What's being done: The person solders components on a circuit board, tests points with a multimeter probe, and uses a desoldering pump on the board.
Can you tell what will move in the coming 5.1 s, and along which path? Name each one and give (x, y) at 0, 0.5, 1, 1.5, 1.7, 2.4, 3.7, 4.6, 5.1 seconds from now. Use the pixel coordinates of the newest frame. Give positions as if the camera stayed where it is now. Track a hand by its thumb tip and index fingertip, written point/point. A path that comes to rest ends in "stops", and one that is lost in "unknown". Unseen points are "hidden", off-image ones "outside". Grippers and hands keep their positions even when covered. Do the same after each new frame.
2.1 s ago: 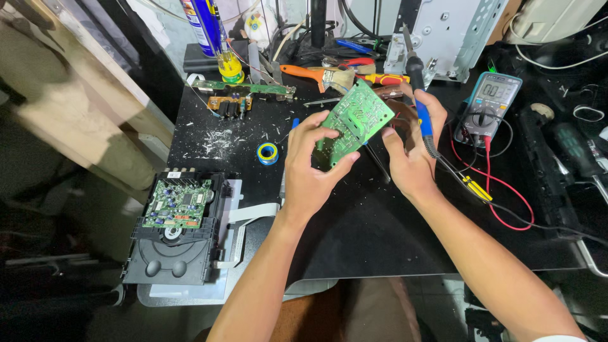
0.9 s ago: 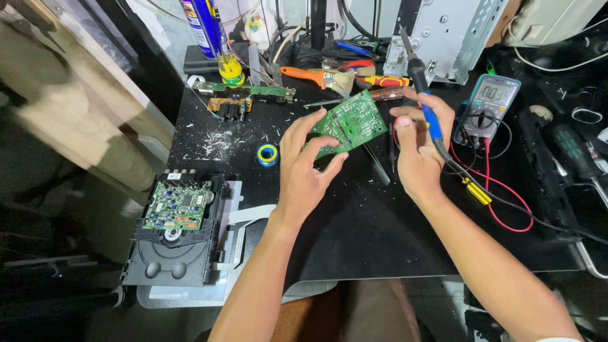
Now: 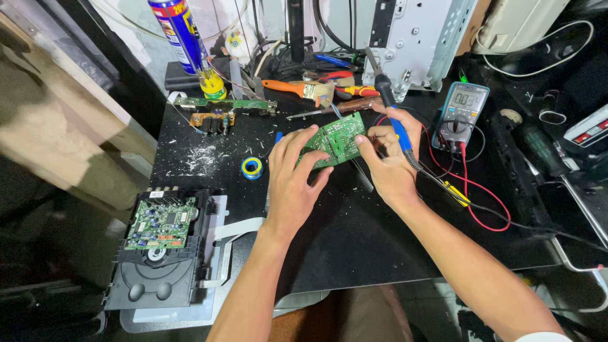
green circuit board with orange component side: (333, 143) (325, 143) (323, 144) (318, 158) (324, 156) (316, 169) (325, 169) stops
blue and black soldering iron: (390, 106) (392, 105) (389, 104) (394, 103) (395, 103) (403, 95) (380, 113) (388, 134) (386, 135)
blue and yellow solder wire spool: (252, 168) (252, 168) (252, 168) (252, 168) (252, 168) (252, 168) (279, 154) (301, 165) (304, 165)
left hand: (329, 171)/(322, 158) (331, 174)/(331, 138) (330, 176)/(332, 136) (299, 162)/(323, 131) (319, 170)/(320, 131) (316, 195)/(316, 149) (285, 165)/(284, 138) (311, 164)/(319, 153) (315, 164)/(319, 150)
right hand: (359, 141)/(391, 114) (368, 138)/(396, 115) (367, 140)/(393, 118) (371, 138)/(396, 116) (373, 135)/(395, 113) (418, 98)/(410, 89) (403, 109)/(400, 108) (401, 118)/(399, 120) (400, 119)/(397, 122)

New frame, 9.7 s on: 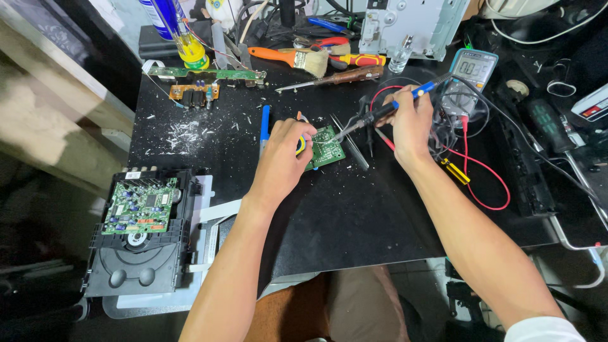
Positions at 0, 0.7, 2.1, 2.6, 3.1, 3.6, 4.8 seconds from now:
blue and yellow solder wire spool: (299, 145) (280, 132) hidden hidden hidden hidden (269, 136)
left hand: (311, 143)/(312, 132) (297, 133)/(299, 126) (304, 144)/(308, 136) (304, 144)/(308, 136) (305, 145)/(310, 138) (304, 146)/(310, 138) (277, 134)/(281, 122)

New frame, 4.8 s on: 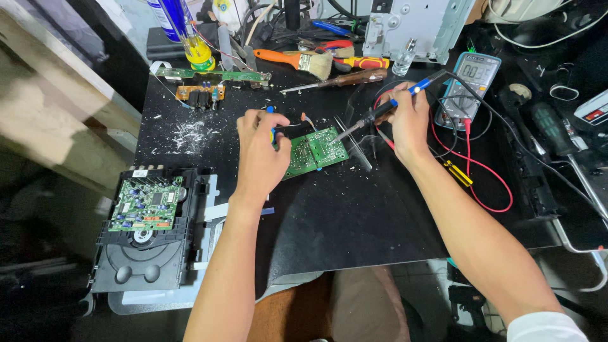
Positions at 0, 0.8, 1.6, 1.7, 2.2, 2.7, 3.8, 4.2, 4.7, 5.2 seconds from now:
blue and yellow solder wire spool: (274, 137) hidden hidden hidden hidden (230, 151) stops
blue and silver desoldering pump: (266, 143) (266, 143) (249, 157) (246, 155) (243, 124) (258, 102) (187, 109) (172, 110) (263, 106) (273, 110)
left hand: (282, 135)/(286, 123) (251, 139)/(243, 121) (260, 138)/(255, 134) (259, 139)/(247, 133) (252, 125)/(243, 110) (240, 88)/(242, 72) (135, 96)/(194, 106) (139, 98)/(166, 99) (256, 95)/(254, 86) (266, 97)/(264, 91)

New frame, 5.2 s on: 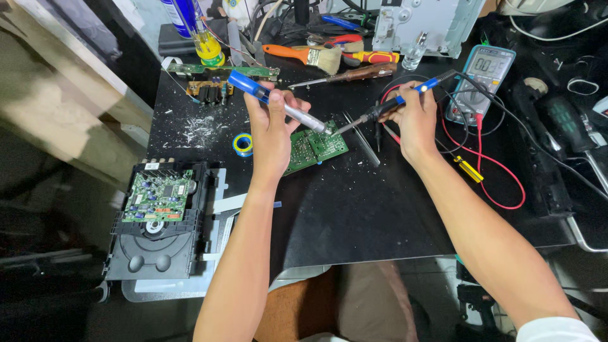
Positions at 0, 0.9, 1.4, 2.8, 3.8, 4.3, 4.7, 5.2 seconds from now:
blue and silver desoldering pump: (282, 105) (285, 105) (289, 107) (208, 103) (280, 110) (279, 111) (283, 113) (291, 113)
left hand: (276, 92)/(274, 86) (281, 93)/(279, 88) (290, 96)/(285, 91) (191, 92)/(206, 93) (278, 101)/(271, 90) (274, 101)/(268, 91) (281, 102)/(274, 91) (293, 105)/(285, 94)

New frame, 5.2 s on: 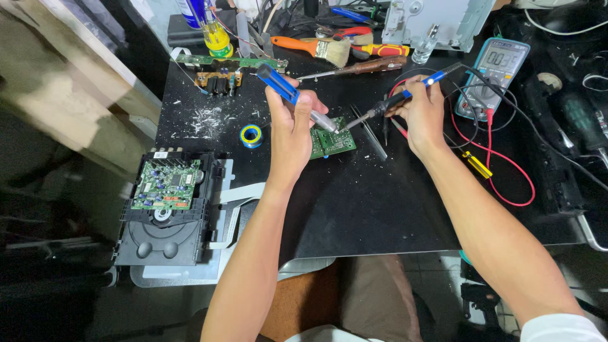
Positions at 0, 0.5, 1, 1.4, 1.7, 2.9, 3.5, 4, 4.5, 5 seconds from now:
blue and silver desoldering pump: (301, 102) (262, 98) (218, 103) (230, 98) (277, 95) (297, 102) (312, 106) (246, 100) (208, 106) (219, 97)
left hand: (304, 93)/(295, 83) (232, 86)/(247, 71) (171, 98)/(215, 105) (213, 92)/(226, 92) (275, 89)/(274, 74) (299, 93)/(291, 79) (317, 99)/(309, 89) (188, 88)/(239, 85) (179, 98)/(203, 104) (198, 86)/(211, 87)

